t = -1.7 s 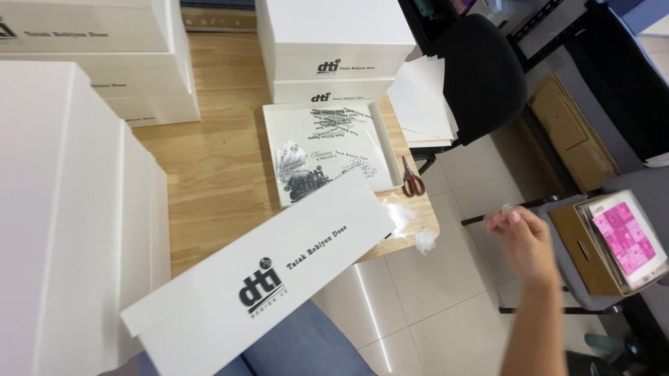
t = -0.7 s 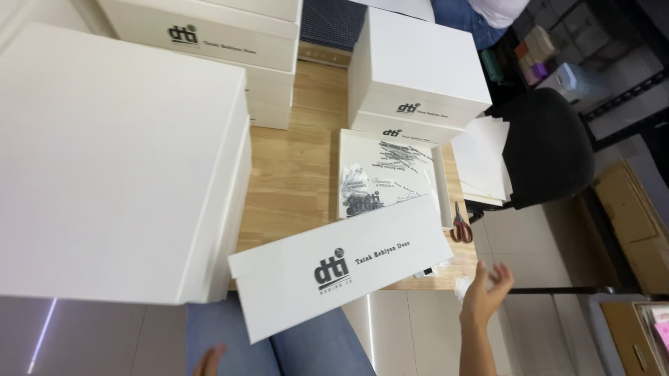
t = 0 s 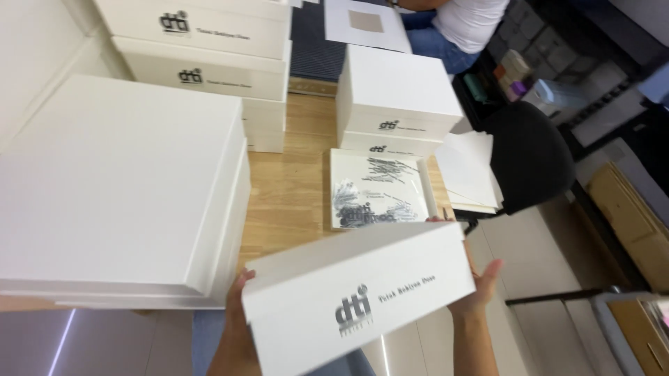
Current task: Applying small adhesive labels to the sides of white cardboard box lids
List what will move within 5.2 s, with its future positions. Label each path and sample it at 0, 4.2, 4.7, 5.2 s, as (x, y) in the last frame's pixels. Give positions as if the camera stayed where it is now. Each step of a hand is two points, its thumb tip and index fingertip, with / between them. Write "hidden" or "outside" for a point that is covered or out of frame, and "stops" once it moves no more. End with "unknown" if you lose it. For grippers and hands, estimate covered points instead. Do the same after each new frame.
white lidded box with dti logo: (358, 292) (376, 296) (387, 292) (361, 281)
left hand: (254, 334)/(230, 299) (273, 327)/(264, 310) (274, 324)/(281, 308) unknown
right hand: (500, 262)/(440, 223) (529, 298)/(480, 280) (532, 306)/(493, 280) (451, 285)/(458, 258)

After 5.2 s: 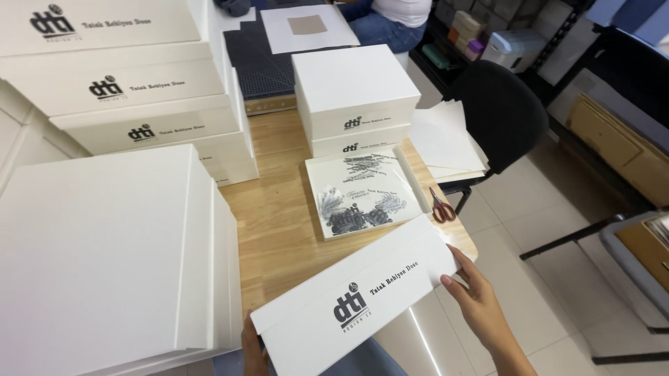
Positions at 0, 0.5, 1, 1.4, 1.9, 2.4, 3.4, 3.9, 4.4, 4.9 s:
white lidded box with dti logo: (355, 298) (338, 276) (338, 275) (339, 282) (330, 282) (349, 282) (321, 286) (315, 288) stops
right hand: (444, 277)/(446, 246) (415, 253)/(429, 225) (418, 263)/(433, 237) (427, 271)/(443, 253) (423, 270)/(438, 242) (436, 269)/(455, 245) (341, 313)/(342, 317) (342, 308)/(344, 307) (338, 310)/(337, 313) (346, 308)/(349, 313)

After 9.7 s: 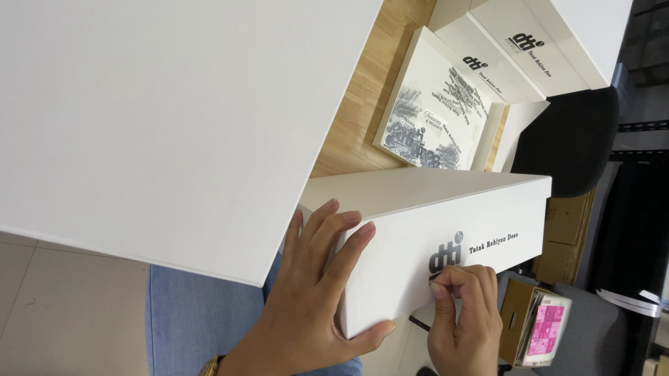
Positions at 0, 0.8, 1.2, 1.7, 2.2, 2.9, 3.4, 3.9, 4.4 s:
white lidded box with dti logo: (422, 240) (422, 239) (421, 239) (422, 238) (422, 238) (425, 240) (439, 246) (443, 245) (445, 245)
left hand: (393, 320)/(371, 232) (394, 319)/(370, 231) (393, 321)/(370, 230) (392, 319)/(371, 229) (392, 320)/(370, 230) (391, 321)/(366, 228) (390, 323)/(360, 230) stops

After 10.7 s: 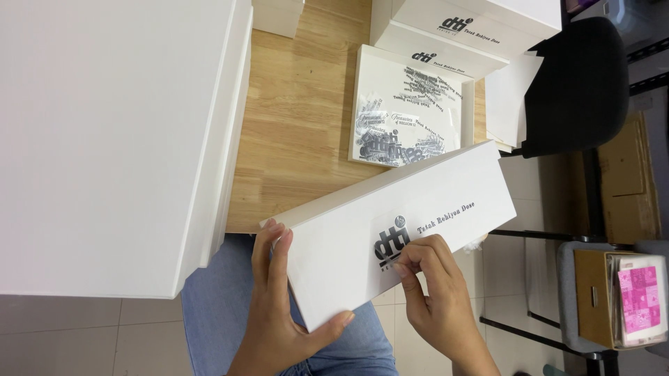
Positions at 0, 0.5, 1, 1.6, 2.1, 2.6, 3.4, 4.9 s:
white lidded box with dti logo: (387, 231) (387, 229) (390, 229) (391, 228) (389, 228) (389, 228) (393, 225) (402, 219)
left hand: (349, 313)/(287, 233) (349, 313)/(287, 233) (349, 313)/(288, 233) (348, 312)/(287, 232) (346, 309)/(285, 230) (346, 310)/(285, 232) (347, 310)/(287, 229) (368, 234)/(342, 202)
right hand: (404, 263)/(402, 269) (402, 264)/(402, 270) (402, 264)/(403, 269) (392, 276)/(409, 261) (380, 255)/(386, 252) (387, 249)/(390, 257) stops

